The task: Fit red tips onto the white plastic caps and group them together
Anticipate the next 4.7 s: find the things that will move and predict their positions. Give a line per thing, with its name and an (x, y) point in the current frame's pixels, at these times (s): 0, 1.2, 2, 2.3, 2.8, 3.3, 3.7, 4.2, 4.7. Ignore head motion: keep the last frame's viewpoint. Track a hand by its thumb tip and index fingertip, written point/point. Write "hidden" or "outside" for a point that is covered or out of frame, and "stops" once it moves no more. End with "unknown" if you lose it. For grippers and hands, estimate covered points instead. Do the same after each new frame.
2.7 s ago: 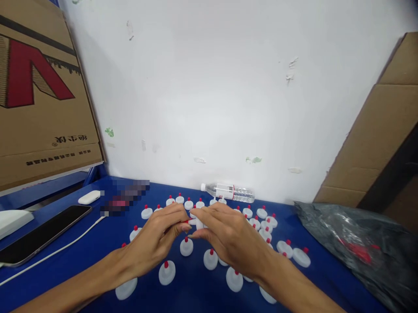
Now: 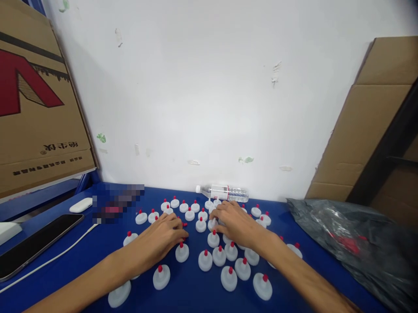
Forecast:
white plastic cap: (213, 223) (194, 225) (204, 215) (220, 213) hidden hidden hidden hidden hidden
white plastic cap: hidden hidden hidden hidden hidden (211, 214) (211, 206) (192, 215) (189, 216)
left hand: (183, 236)/(188, 241) (184, 225)/(187, 227) (180, 222)/(187, 221) (174, 226)/(185, 227) (177, 228)/(178, 235) (178, 226)/(182, 231) (184, 224)/(185, 226) (184, 218)/(189, 215) (183, 217)/(187, 217)
right hand: (214, 227)/(211, 221) (188, 238)/(189, 220) (207, 215)/(201, 214) (215, 214)/(214, 211) (213, 210)/(212, 213) (213, 212)/(215, 222) (210, 211)/(207, 206) (199, 228)/(188, 209) (198, 226)/(186, 220)

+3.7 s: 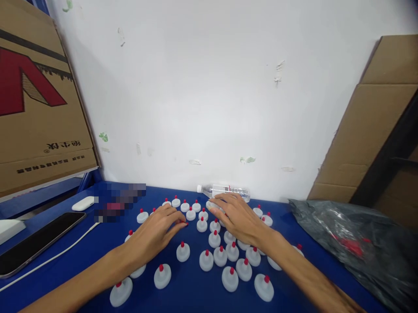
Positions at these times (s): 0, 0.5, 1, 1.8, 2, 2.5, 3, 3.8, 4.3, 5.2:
white plastic cap: (212, 206) (193, 215) (190, 215) (218, 201) hidden hidden hidden hidden hidden hidden
white plastic cap: hidden hidden hidden hidden hidden hidden (210, 202) (192, 215) (186, 212) (216, 201)
small red tip: (186, 225) (186, 225) (186, 225) hidden hidden hidden hidden (183, 215) (195, 208) (210, 199)
left hand: (185, 224)/(186, 226) (185, 218)/(190, 214) (184, 217)/(189, 217) (169, 232)/(192, 224) (168, 236)/(189, 228) (176, 233)/(185, 235) (179, 231)/(180, 237) (185, 216)/(185, 216) (180, 212)/(182, 226) unknown
right hand: (212, 211)/(208, 206) (201, 228)/(190, 209) (200, 226)/(188, 220) (218, 203)/(211, 203) (218, 207)/(212, 208) (216, 204)/(218, 216) (206, 199)/(212, 209) (190, 223)/(187, 206) (188, 218)/(179, 209) (211, 200)/(210, 199)

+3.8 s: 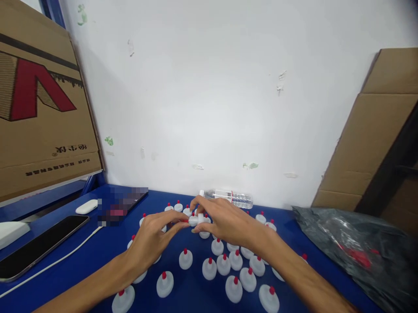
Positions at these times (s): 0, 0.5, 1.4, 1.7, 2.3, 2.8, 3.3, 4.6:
white plastic cap: (196, 221) (191, 217) (219, 207) hidden hidden hidden hidden hidden
white plastic cap: hidden hidden hidden (215, 206) hidden hidden (194, 219) (191, 211)
small red tip: (187, 221) (198, 214) (213, 204) hidden hidden hidden hidden hidden
left hand: (189, 221)/(188, 221) (184, 218)/(186, 232) unknown
right hand: (194, 229)/(191, 212) (192, 224)/(183, 214) (215, 206)/(214, 204) (216, 202)/(217, 203) (217, 204)/(224, 217) (214, 197)/(210, 198) (191, 233)/(182, 211) (188, 220)/(193, 207)

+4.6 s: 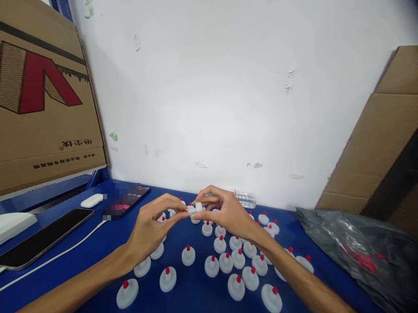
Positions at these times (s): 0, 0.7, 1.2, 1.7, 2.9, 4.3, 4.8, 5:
white plastic cap: (195, 209) (192, 211) (192, 217) (186, 234) (186, 234) hidden hidden hidden
left hand: (187, 214)/(188, 212) (182, 212)/(184, 222) (182, 216)/(192, 217) (180, 202)/(184, 199) (175, 194)/(178, 206) (184, 205)/(192, 197) (177, 198)/(188, 198) (177, 198)/(183, 200)
right hand: (193, 217)/(197, 204) (187, 215)/(195, 210) (234, 196)/(230, 199) (274, 205)/(257, 207) (251, 214)/(238, 212) (243, 219)/(232, 209) (247, 217)/(235, 209) (252, 215)/(239, 209)

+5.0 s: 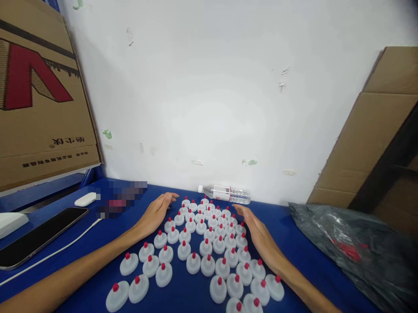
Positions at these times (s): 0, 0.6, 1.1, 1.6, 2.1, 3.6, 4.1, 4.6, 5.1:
white cap with red tip: (118, 296) (118, 296) (118, 296) (118, 296) (118, 296) (118, 296) (118, 296) (146, 260) (162, 240)
left hand: (172, 196)/(179, 198) (176, 212)/(183, 204) (174, 212)/(183, 206) (175, 206)/(181, 204) (178, 212)/(183, 208) (176, 202)/(179, 197) (176, 202)/(177, 193) (169, 192)/(171, 192) (169, 192)/(171, 194)
right hand: (245, 210)/(234, 205) (234, 218)/(229, 210) (234, 220)/(228, 211) (239, 214)/(229, 210) (238, 214)/(230, 212) outside (207, 264)/(201, 256) (76, 306)/(85, 296) (163, 265)/(162, 262)

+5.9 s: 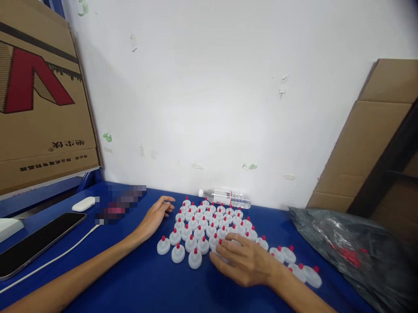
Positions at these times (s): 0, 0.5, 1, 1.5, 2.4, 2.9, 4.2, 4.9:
left hand: (171, 201)/(174, 202) (171, 203)/(175, 203) (174, 206)/(177, 206) (174, 199)/(175, 207) (176, 202)/(173, 210) (164, 196)/(170, 211) (170, 202)/(167, 186) (161, 213)/(170, 211)
right hand: (219, 264)/(211, 260) (192, 305)/(203, 301) (194, 293)/(208, 298) (192, 309)/(216, 309) (216, 289)/(213, 306) (215, 289)/(204, 301) (209, 284)/(194, 291) (223, 286)/(224, 310)

